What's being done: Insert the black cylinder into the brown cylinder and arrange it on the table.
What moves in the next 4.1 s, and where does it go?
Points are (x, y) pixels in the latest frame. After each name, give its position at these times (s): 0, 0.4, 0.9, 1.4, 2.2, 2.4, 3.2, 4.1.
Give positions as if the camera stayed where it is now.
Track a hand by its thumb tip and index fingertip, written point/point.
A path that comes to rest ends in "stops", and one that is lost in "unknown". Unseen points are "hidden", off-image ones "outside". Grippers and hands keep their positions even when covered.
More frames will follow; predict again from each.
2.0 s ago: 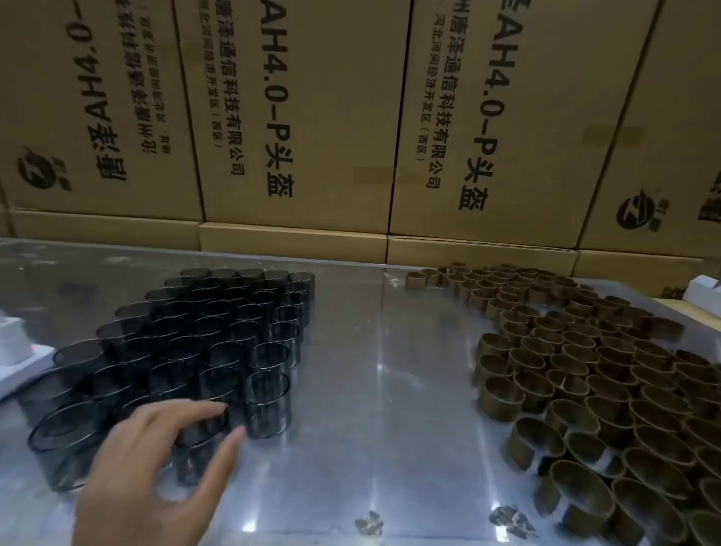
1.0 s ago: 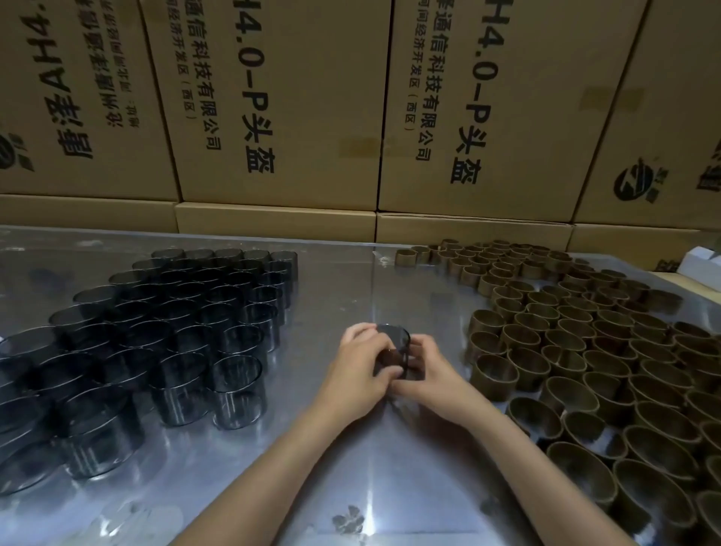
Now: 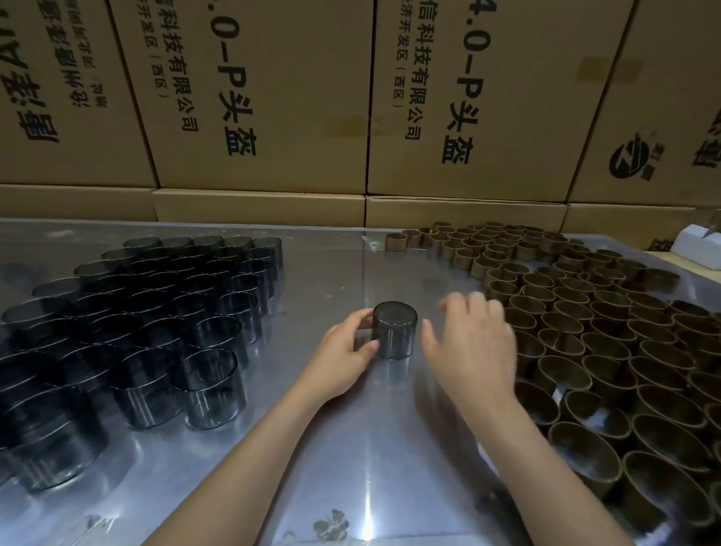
smoky black glass cylinder: (394, 330) (392, 332) (392, 332) (393, 331) (395, 325) (394, 322) (401, 318) (407, 356)
brown cylindrical sleeve: (468, 336) (451, 312) (395, 303) (394, 305) (396, 306) (395, 309) (401, 337) (407, 334)
left hand: (374, 339)/(376, 306) (372, 320)/(367, 293) (372, 286)/(379, 283) (390, 302)/(403, 299) (379, 305)/(392, 314) (380, 311)/(392, 309) (388, 319)/(408, 312) (383, 287)/(395, 325)
right hand: (420, 315)/(445, 299) (445, 317)/(449, 290) (405, 328)/(393, 320) (404, 310)/(407, 281) (416, 309)/(408, 299) (412, 314)/(403, 297) (429, 319)/(396, 317) (427, 286)/(415, 321)

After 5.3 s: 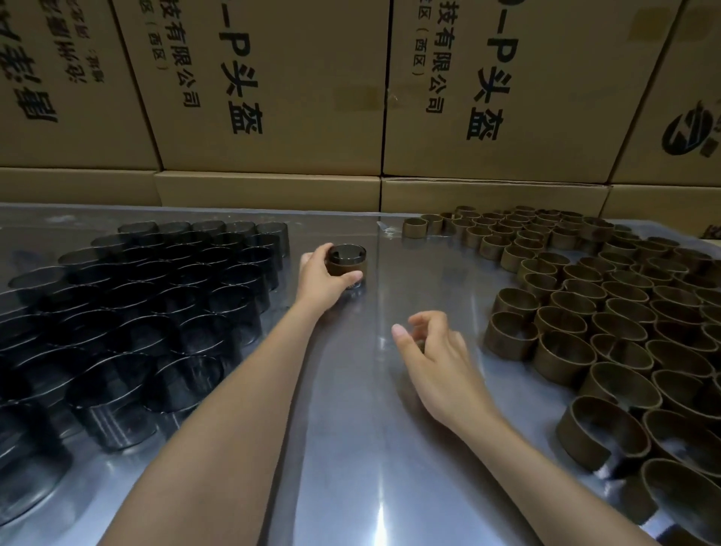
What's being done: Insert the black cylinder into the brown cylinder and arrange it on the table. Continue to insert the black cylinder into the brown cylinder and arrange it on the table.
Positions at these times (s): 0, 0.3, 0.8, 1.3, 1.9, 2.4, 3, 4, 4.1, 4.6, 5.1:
smoky black glass cylinder: (347, 266) (336, 250) (328, 242) stops
brown cylindrical sleeve: (346, 268) (337, 252) (328, 244) stops
smoky black glass cylinder: (20, 462) (20, 462) (20, 462) (20, 462) (20, 462) (50, 448) (400, 361) (421, 347) (420, 347) (423, 364) (423, 364)
brown cylindrical sleeve: (510, 337) (510, 337) (510, 337) (510, 337) (510, 337) (510, 337) (510, 337) (510, 337) (510, 337) (487, 322) (435, 314)
left hand: (360, 271)/(329, 242) (344, 253)/(319, 233) (335, 245)/(307, 227) (368, 286)/(337, 253) (195, 379)/(200, 372) (83, 465)/(61, 437) (413, 367)/(409, 358) (385, 338)/(399, 323) (382, 342)/(398, 326) (379, 332)/(403, 290) (427, 316)/(434, 271)
right hand: (396, 322)/(407, 318) (384, 332)/(395, 324) (381, 335)/(389, 329) (403, 343)/(392, 330) (407, 367)/(398, 367) (406, 361)/(396, 361) (426, 343)/(404, 343) (399, 340)/(426, 291) (402, 329)/(428, 285) (485, 323)/(489, 305) (449, 289)/(430, 303)

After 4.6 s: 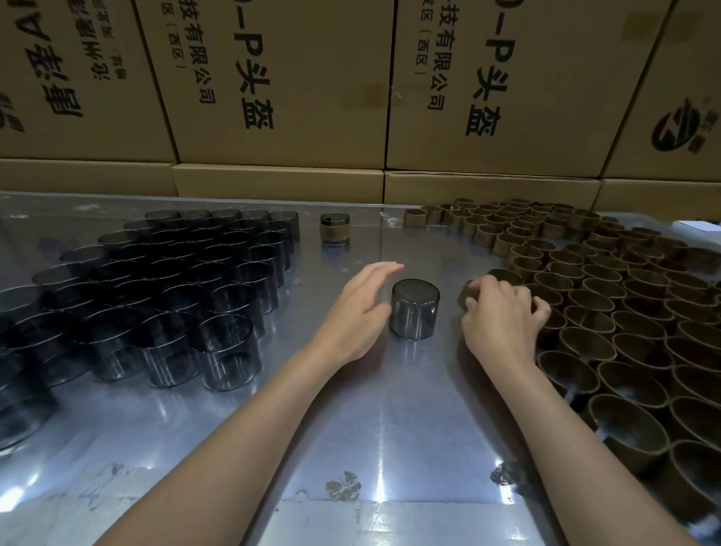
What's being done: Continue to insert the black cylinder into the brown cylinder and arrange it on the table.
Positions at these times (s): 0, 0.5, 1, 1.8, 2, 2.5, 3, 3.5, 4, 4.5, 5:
smoky black glass cylinder: (413, 308) (413, 308) (419, 311) (415, 311) (415, 311) (412, 312) (413, 312) (408, 300) (409, 289) (416, 284) (402, 291)
brown cylindrical sleeve: (475, 296) (427, 282) (421, 283) (417, 284) (416, 284) (415, 285) (417, 285) (411, 283) (409, 300) (417, 307) (404, 297)
left hand: (380, 301)/(402, 266) (421, 282)/(428, 246) (406, 265)/(429, 273) (406, 270)/(422, 277) (396, 267)/(416, 282) (406, 280)/(427, 292) (399, 275)/(425, 283) (393, 269)/(415, 271) (390, 272)/(409, 297) (390, 281)/(421, 288) (415, 313)/(414, 278)
right hand: (473, 295)/(477, 281) (438, 258)/(424, 271) (442, 265)/(418, 270) (435, 271)/(420, 277) (435, 271)/(413, 277) (430, 277)/(408, 279) (437, 278)/(413, 271) (427, 272)/(407, 262) (431, 282)/(407, 282) (459, 278)/(408, 277) (424, 284)/(415, 263)

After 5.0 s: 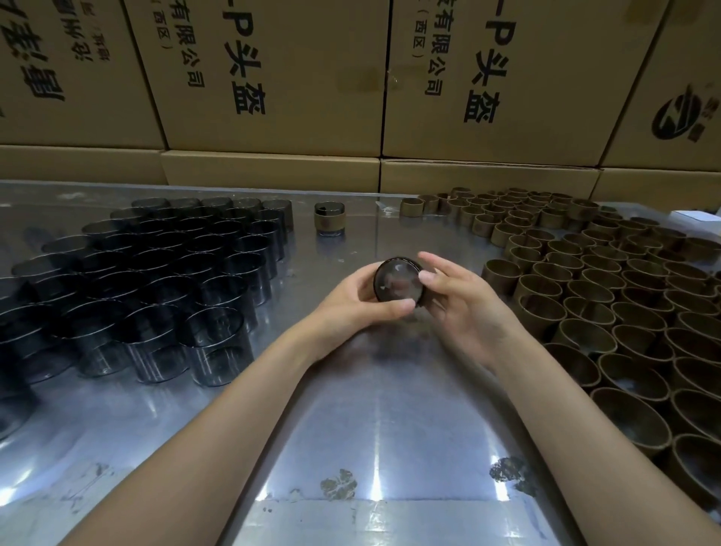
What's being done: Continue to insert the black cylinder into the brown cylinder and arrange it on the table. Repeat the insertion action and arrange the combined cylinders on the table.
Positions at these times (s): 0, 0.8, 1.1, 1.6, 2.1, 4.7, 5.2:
smoky black glass cylinder: (399, 283) (385, 251) (379, 232) (370, 222) (357, 220) stops
brown cylindrical sleeve: (401, 288) (385, 258) (378, 237) (369, 227) (357, 225) stops
smoky black glass cylinder: (217, 346) (217, 346) (217, 346) (217, 346) (217, 346) (410, 244) (396, 285)
left hand: (412, 305)/(411, 269) (384, 270)/(366, 225) (342, 234)/(331, 203) (336, 234)/(331, 201) (333, 237)/(327, 208) (399, 286)/(356, 234) (413, 307)/(392, 267)
right hand: (421, 276)/(412, 253) (387, 263)/(396, 234) (382, 238)/(395, 214) (369, 230)/(389, 219) (364, 227)/(377, 210) (433, 245)/(417, 248) (430, 258)/(427, 269)

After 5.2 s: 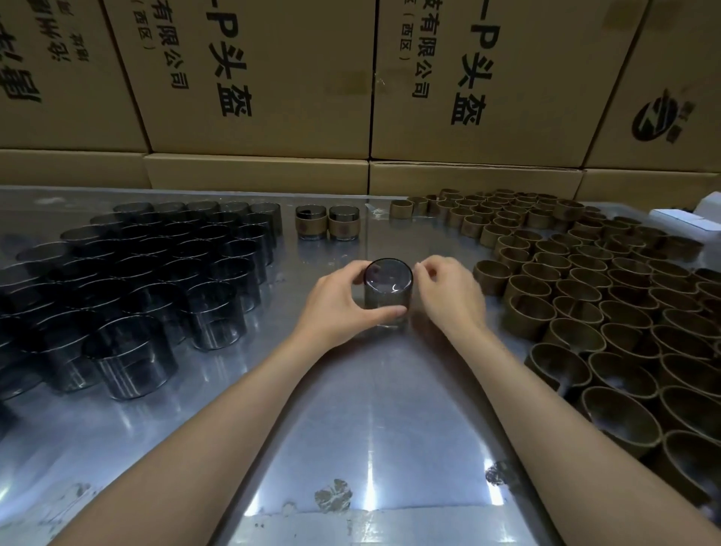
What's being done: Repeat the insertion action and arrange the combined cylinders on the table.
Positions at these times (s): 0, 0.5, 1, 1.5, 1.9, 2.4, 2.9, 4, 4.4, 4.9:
smoky black glass cylinder: (388, 288) (392, 299) (393, 301) (393, 301) (389, 296) (391, 296) (390, 293) (396, 280) (396, 267) (391, 305)
brown cylindrical sleeve: (491, 277) (463, 272) (410, 244) (396, 263) (391, 272) (392, 269) (390, 270) (397, 268) (391, 282) (390, 284)
left hand: (406, 310)/(384, 270) (409, 313)/(391, 281) (391, 254)/(384, 237) (372, 260)/(381, 283) (378, 259)/(391, 263) (375, 259)/(393, 269) (369, 255)/(394, 266) (381, 261)/(399, 278) (374, 255)/(395, 256) (369, 235)/(399, 265)
right hand: (421, 260)/(419, 271) (455, 276)/(465, 259) (426, 218)/(408, 217) (397, 246)/(384, 257) (398, 251)/(393, 267) (399, 258)/(406, 261) (401, 256)/(406, 259) (408, 248)/(389, 264) (417, 249)/(384, 254) (402, 242)/(373, 275)

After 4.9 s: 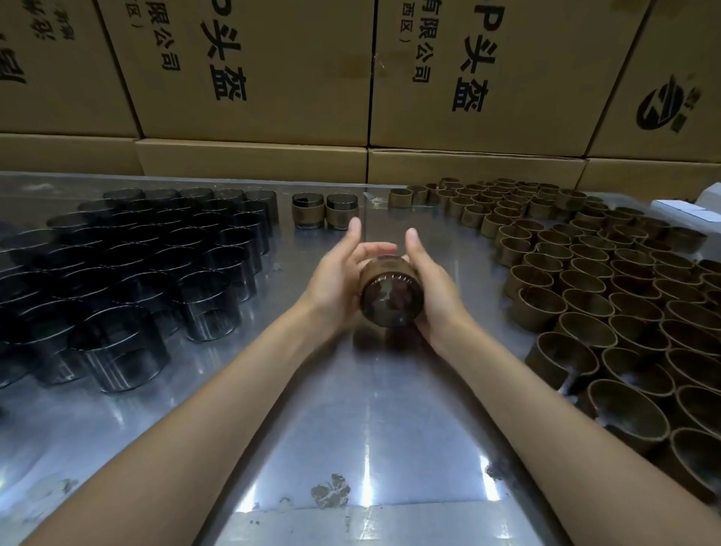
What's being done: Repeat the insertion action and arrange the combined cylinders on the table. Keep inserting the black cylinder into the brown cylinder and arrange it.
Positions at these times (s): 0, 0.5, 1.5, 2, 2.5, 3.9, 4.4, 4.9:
smoky black glass cylinder: (391, 295) (386, 302) (382, 259) (383, 225) (381, 212) (372, 210) stops
brown cylindrical sleeve: (390, 274) (386, 276) (380, 267) (384, 230) (382, 218) (372, 216) stops
smoky black glass cylinder: (208, 305) (208, 305) (208, 305) (208, 305) (208, 305) (208, 305) (226, 304) (394, 245)
left hand: (368, 223)/(399, 254) (365, 223)/(381, 266) (384, 262)/(387, 260) (378, 228)/(379, 210) (374, 211)/(374, 198) unknown
right hand: (402, 230)/(372, 265) (398, 229)/(376, 274) (384, 258)/(388, 252) (381, 273)/(380, 271) (371, 264)/(377, 280) (281, 297)/(274, 274) (229, 303)/(242, 291) (414, 250)/(417, 263)

